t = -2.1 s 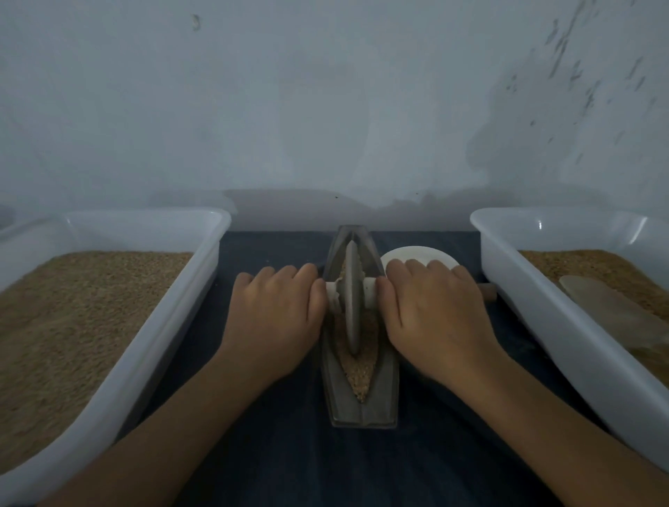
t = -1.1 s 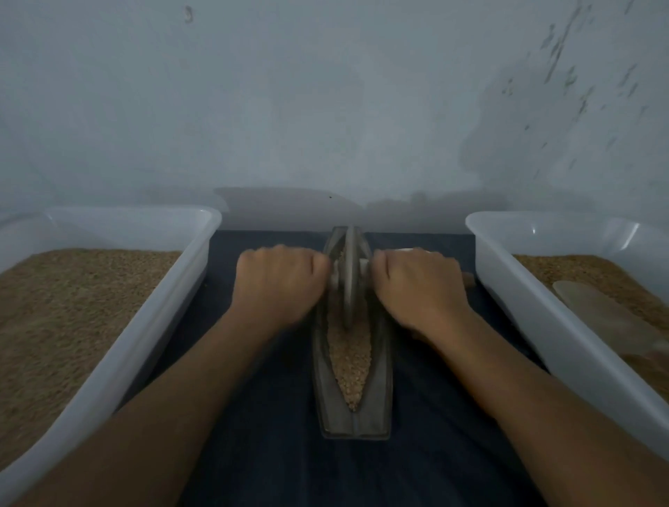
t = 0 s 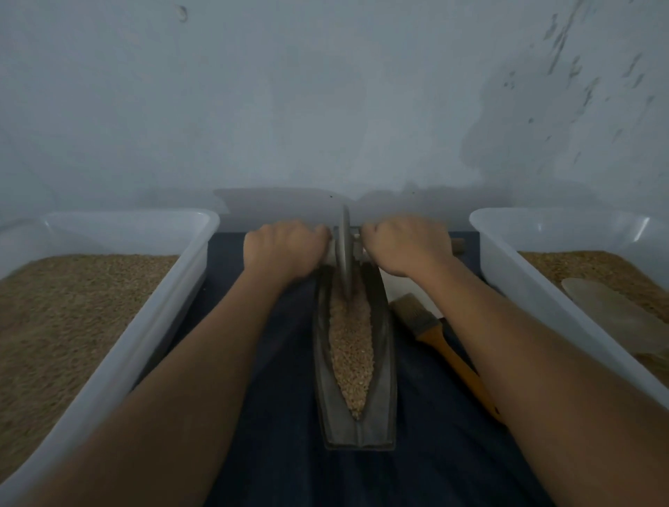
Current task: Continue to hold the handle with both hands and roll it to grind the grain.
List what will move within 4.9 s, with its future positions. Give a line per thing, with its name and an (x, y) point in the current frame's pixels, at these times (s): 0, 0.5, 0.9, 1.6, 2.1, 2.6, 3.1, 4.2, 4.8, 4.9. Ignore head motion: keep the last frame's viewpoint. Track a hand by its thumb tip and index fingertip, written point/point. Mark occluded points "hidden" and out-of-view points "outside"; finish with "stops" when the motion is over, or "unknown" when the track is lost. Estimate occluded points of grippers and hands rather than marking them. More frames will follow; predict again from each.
metal grinding wheel with white-wrapped handle: (346, 249) (355, 305) (348, 246) (351, 281) (349, 275) (354, 272) (348, 292) (350, 301) (349, 253) (341, 269)
left hand: (316, 236)/(303, 240) (310, 290)/(297, 313) (318, 231)/(307, 238) (312, 277)/(296, 288) (312, 265)/(302, 278) (323, 254)/(304, 268) (312, 282)/(300, 305) (309, 291)/(299, 314) (317, 244)/(310, 247) (315, 267)/(304, 270)
right hand: (371, 223)/(389, 251) (392, 285)/(402, 311) (371, 219)/(389, 247) (383, 257)/(395, 288) (378, 249)/(393, 280) (380, 246)/(393, 272) (380, 269)/(393, 303) (382, 271)/(395, 305) (372, 235)/(382, 247) (368, 239)/(390, 266)

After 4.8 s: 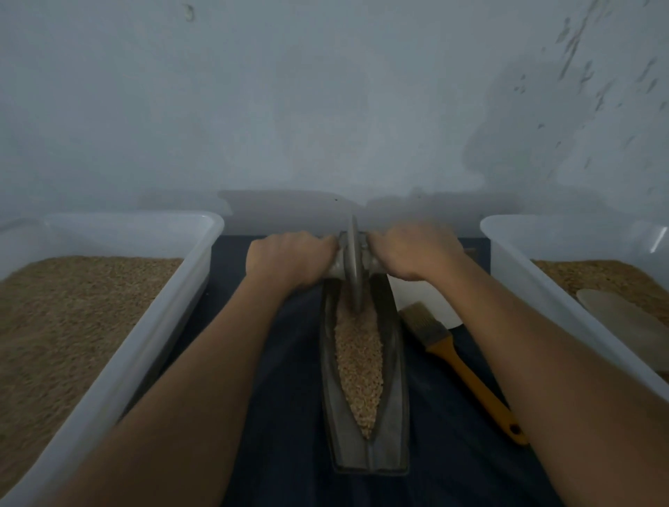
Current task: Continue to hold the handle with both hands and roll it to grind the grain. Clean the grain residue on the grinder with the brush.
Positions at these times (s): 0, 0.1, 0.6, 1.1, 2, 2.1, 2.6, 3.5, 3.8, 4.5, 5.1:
metal grinding wheel with white-wrapped handle: (354, 259) (347, 276) (354, 286) (354, 290) (356, 289) (358, 309) (353, 305) (307, 262) (302, 262) (301, 269) (302, 272)
orange-handled brush: (455, 363) (455, 363) (455, 363) (455, 363) (455, 363) (455, 363) (455, 363) (426, 259) (382, 253) stops
left hand: (322, 249)/(314, 253) (320, 273)/(309, 277) (315, 280)/(306, 288) (317, 276)/(303, 292) (312, 283)/(304, 288) (313, 295)/(297, 319) (309, 282)/(290, 333) (254, 263)/(272, 310) (254, 268)/(270, 308) (267, 289)/(271, 318) (269, 292)/(275, 318)
right hand: (379, 241)/(389, 254) (376, 246)/(398, 274) (387, 256)/(407, 294) (391, 267)/(405, 298) (386, 257)/(403, 286) (394, 285)/(408, 321) (449, 283)/(461, 300) (423, 250)/(421, 261) (383, 245)/(393, 266) (388, 245)/(394, 256) (394, 238)/(400, 245)

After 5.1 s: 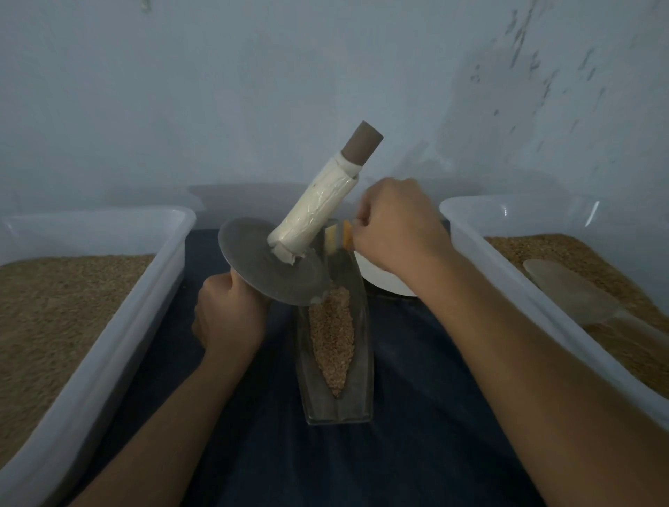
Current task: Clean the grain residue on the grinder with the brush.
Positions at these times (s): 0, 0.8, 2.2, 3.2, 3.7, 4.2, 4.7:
orange-handled brush: (349, 235) (346, 248) (343, 285) (359, 290) (340, 352) (333, 328) (332, 324)
left hand: (245, 278)/(252, 303) (236, 274)/(249, 298) (238, 273)/(251, 294) (238, 269)/(248, 296) (238, 272)/(248, 298) (236, 268)/(244, 298) (236, 266)/(247, 297)
right hand: (359, 222)/(365, 227) (347, 232)/(356, 242) (341, 276)/(342, 272) (372, 272)/(388, 265) (366, 292)/(374, 285) (362, 265)/(371, 260) (344, 278)/(359, 280)

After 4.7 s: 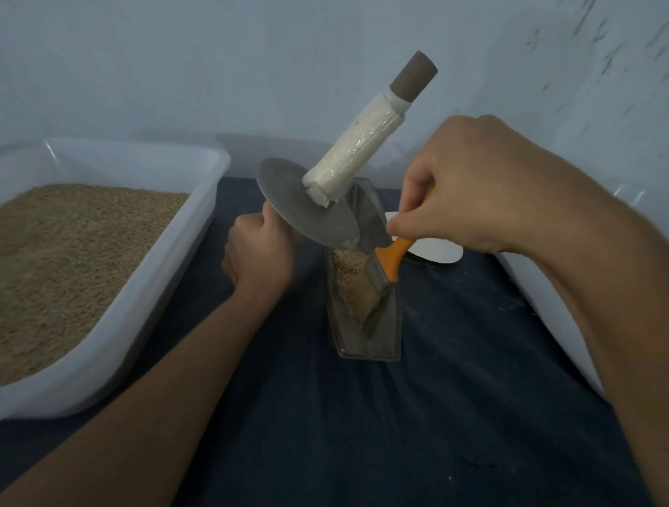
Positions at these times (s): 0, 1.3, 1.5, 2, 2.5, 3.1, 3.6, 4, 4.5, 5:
metal grinding wheel with white-wrapped handle: (310, 202) (313, 203) (313, 201) (313, 202) (307, 200) (305, 201) (304, 202) (304, 203) (304, 204) (322, 214)
orange-handled brush: (397, 250) (389, 238) (405, 246) (400, 242) (410, 243) (420, 212) (410, 219) (405, 219) (425, 214) (461, 217)
right hand: (388, 226)/(405, 227) (386, 213)/(397, 216) (399, 223)/(419, 229) (396, 215)/(415, 222) (404, 222)/(426, 228) (423, 186)/(439, 199) (407, 197)/(423, 213) (405, 200)/(422, 215) (429, 187)/(441, 201) (459, 215)/(460, 215)

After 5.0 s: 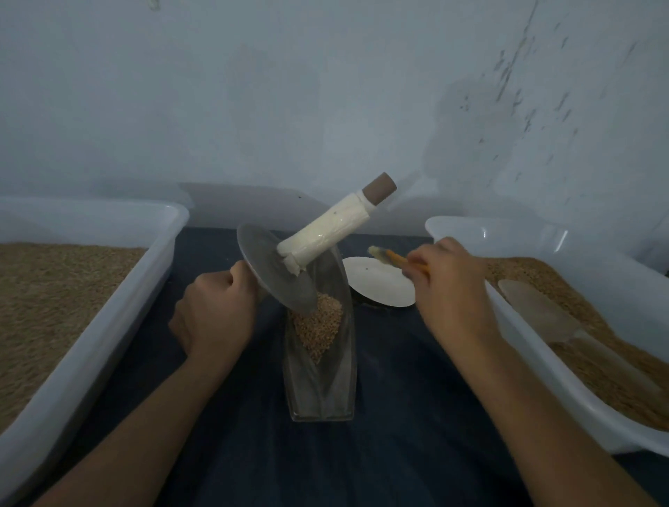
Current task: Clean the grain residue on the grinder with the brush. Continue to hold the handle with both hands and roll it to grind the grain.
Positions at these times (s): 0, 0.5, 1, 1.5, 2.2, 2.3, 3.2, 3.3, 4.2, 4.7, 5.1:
metal grinding wheel with white-wrapped handle: (280, 267) (287, 271) (296, 277) (318, 297) (317, 262) (318, 267) (321, 259) (319, 264) (318, 258) (321, 307) (313, 260)
orange-handled brush: (410, 266) (382, 297) (375, 291) stops
left hand: (233, 261)/(237, 306) (240, 261)/(241, 308) (253, 252)/(245, 301) (279, 273)/(269, 305) (288, 239)/(274, 251) (283, 247)/(275, 257) (297, 231)/(274, 252) (290, 245)/(276, 258) (295, 230)/(277, 247) (280, 283)/(273, 312) (285, 241)/(270, 253)
right hand: (409, 263)/(411, 262) (378, 320)/(378, 306) (378, 200)/(386, 232) (366, 267)/(374, 291) (355, 242)/(367, 258) (356, 243)/(370, 261) (359, 252)/(364, 254) (360, 244)/(364, 261) (354, 234)/(365, 258) (371, 285)/(376, 309) (349, 232)/(365, 260)

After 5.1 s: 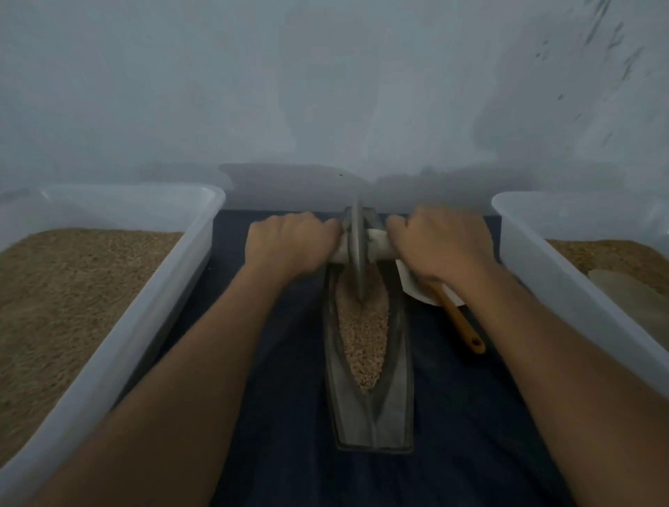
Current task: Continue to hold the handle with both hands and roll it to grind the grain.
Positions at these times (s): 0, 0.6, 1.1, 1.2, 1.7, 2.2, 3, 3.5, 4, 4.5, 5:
metal grinding wheel with white-wrapped handle: (358, 246) (380, 304) (367, 236) (365, 239) (371, 296) (357, 238) (362, 246) (365, 285) (365, 249) (362, 281) (365, 241)
left hand: (325, 225)/(310, 239) (328, 272)/(315, 304) (327, 228)/(321, 232) (333, 224)/(320, 234) (325, 275)/(310, 303) (327, 226)/(315, 231) (330, 218)/(315, 227) (319, 264)/(305, 292) (334, 226)/(315, 230) (318, 262)/(304, 285) (329, 212)/(316, 222)
right hand: (400, 214)/(417, 246) (441, 285)/(440, 316) (407, 224)/(414, 238) (406, 225)/(414, 242) (433, 277)/(439, 310) (398, 217)/(409, 236) (404, 218)/(416, 243) (421, 259)/(431, 299) (406, 220)/(420, 247) (416, 251)/(431, 290) (406, 215)/(417, 239)

